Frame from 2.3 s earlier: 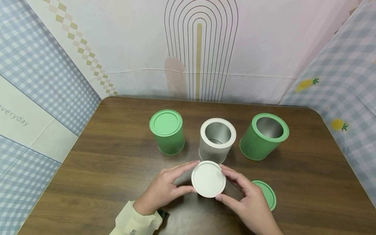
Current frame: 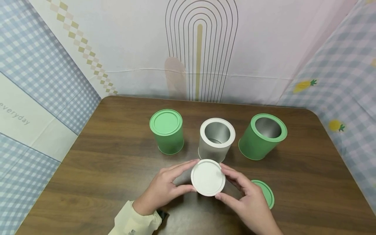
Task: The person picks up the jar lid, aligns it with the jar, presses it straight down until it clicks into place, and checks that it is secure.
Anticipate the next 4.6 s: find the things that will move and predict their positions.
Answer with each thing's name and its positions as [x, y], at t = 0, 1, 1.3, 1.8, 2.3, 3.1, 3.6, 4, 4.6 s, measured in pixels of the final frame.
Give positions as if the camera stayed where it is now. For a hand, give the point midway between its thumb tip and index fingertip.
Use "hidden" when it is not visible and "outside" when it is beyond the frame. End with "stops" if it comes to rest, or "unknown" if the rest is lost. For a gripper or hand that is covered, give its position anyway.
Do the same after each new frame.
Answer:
white round jar lid: [208, 178] [210, 175] [210, 173] [211, 172] [212, 170] [212, 166] [212, 162] [212, 159] [213, 155]
right hand: [219, 183] [221, 180] [221, 178] [222, 177] [223, 174] [223, 170] [224, 166] [224, 162] [226, 159]

